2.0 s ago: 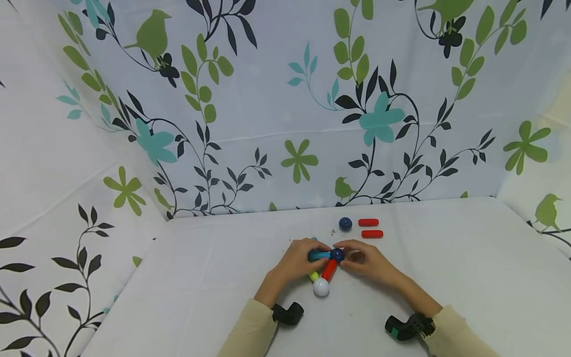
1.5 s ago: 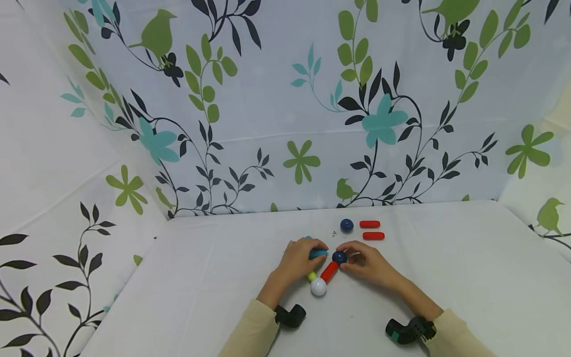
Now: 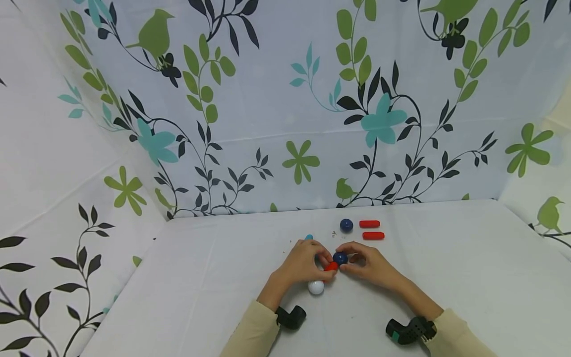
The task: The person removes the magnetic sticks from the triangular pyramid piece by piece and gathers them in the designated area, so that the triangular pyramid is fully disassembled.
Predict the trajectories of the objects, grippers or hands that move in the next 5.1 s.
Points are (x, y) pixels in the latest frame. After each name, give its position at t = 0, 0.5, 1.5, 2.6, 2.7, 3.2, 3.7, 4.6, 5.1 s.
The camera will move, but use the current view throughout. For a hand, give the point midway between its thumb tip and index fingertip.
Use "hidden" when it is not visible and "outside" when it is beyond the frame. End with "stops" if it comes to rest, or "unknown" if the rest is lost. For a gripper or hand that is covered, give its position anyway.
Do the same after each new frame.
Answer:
dark blue ball: (340, 259) (344, 254) (349, 239) stops
left hand: (328, 268) (328, 269) (328, 270) (309, 249) (308, 249) (301, 249) stops
right hand: (334, 259) (338, 253) (342, 239) (343, 239) (342, 239) (335, 252) (323, 275) stops

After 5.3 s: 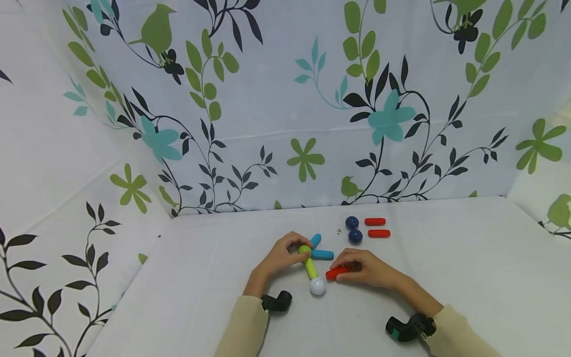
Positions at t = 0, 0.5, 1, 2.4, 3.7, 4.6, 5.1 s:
red magnetic stick: (337, 273) (350, 269) (366, 261) (383, 247) stops
light blue magnetic stick: (315, 241) (315, 241) (315, 241) (315, 241) (316, 244) (325, 249) (337, 263)
light blue magnetic stick: (322, 255) (322, 255) (322, 255) (322, 255) (324, 258) (328, 265) (333, 279)
white ball: (318, 287) (318, 287) (318, 287) (318, 287) (318, 290) (309, 293) (302, 300)
lime green ball: (304, 252) (304, 252) (304, 253) (305, 252) (306, 254) (310, 256) (319, 264)
lime green magnetic stick: (310, 269) (310, 268) (310, 269) (311, 269) (312, 271) (310, 275) (311, 282)
left hand: (306, 249) (307, 249) (305, 251) (306, 250) (308, 253) (309, 254) (317, 262)
right hand: (329, 272) (341, 270) (358, 261) (377, 247) (358, 251) (346, 263) (343, 267)

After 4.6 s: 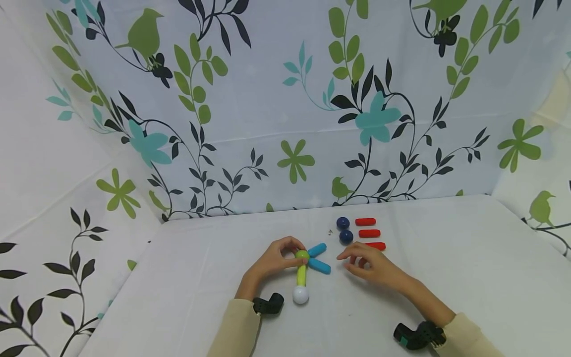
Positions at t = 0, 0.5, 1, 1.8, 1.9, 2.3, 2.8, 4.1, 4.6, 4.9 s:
light blue magnetic stick: (317, 250) (329, 263) (331, 266) (330, 267) (330, 267) (332, 268) (340, 265) (375, 263) (380, 262) (381, 260)
light blue magnetic stick: (319, 266) (325, 280) (325, 280) (325, 280) (325, 280) (325, 280) (325, 280) (324, 279) (323, 276) (324, 274)
white ball: (301, 295) (294, 301) (294, 301) (294, 301) (294, 301) (294, 301) (294, 301) (294, 300) (300, 302) (306, 306)
lime green ball: (302, 257) (311, 265) (311, 265) (311, 264) (311, 264) (312, 265) (311, 264) stops
right hand: (337, 263) (334, 267) (328, 269) (328, 267) (328, 268) (329, 268) (339, 268) (372, 263) (377, 261) (378, 260)

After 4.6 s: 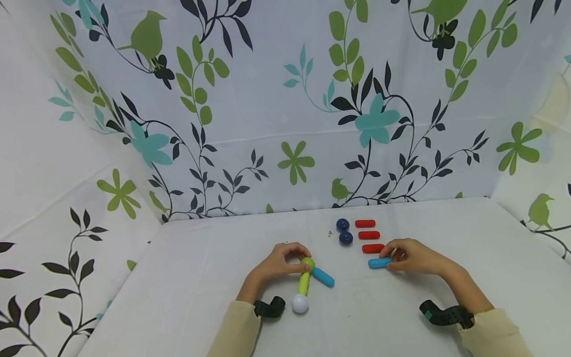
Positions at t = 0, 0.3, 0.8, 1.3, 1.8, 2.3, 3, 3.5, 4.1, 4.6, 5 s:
light blue magnetic stick: (323, 277) (324, 275) (327, 273) (328, 271) (329, 271) (332, 270) (339, 273) (340, 276) (343, 277) (356, 273) (371, 274)
white ball: (300, 303) (306, 307) (314, 307) (322, 306) (322, 307) (328, 308) (335, 310) stops
lime green ball: (307, 265) (306, 266) (308, 265) (309, 267) (310, 267) (313, 268) (318, 270) stops
lime green magnetic stick: (303, 284) (306, 285) (311, 285) (315, 286) (315, 286) (320, 287) (326, 289) stops
left hand: (306, 262) (305, 263) (306, 264) (307, 265) (307, 266) (309, 266) (314, 269) stops
right hand: (377, 262) (377, 261) (376, 260) (376, 257) (364, 267) (348, 273) (336, 274) (336, 276) (340, 277) (354, 274) (369, 275)

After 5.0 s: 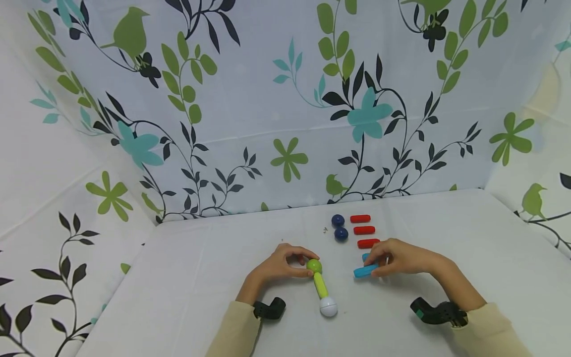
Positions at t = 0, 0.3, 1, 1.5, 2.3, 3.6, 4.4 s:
light blue magnetic stick: (366, 271) (375, 275) (381, 274) (379, 274) (380, 273) hidden hidden
white ball: (328, 306) (328, 306) (336, 304) (341, 297) (342, 298) (344, 288) (347, 287)
left hand: (310, 266) (309, 266) (308, 266) (309, 267) (316, 274) stops
right hand: (364, 271) (371, 274) (377, 276) (377, 274) (378, 268) (333, 283) (337, 291)

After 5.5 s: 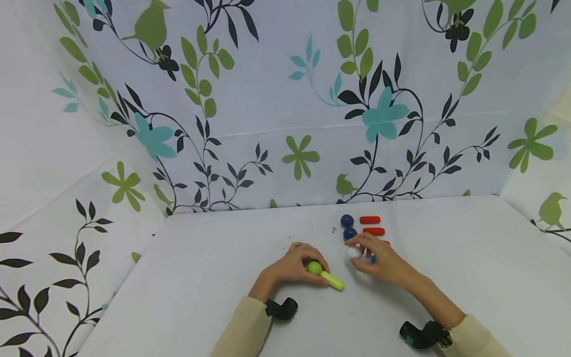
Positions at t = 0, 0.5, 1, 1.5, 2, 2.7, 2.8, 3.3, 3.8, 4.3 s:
white ball: (354, 252) (351, 252) (350, 252) (350, 250) (351, 251) (341, 252) stops
right hand: (344, 254) (343, 254) (343, 254) (344, 251) (344, 252) (345, 248) (345, 249) (336, 263) (325, 281) (325, 284)

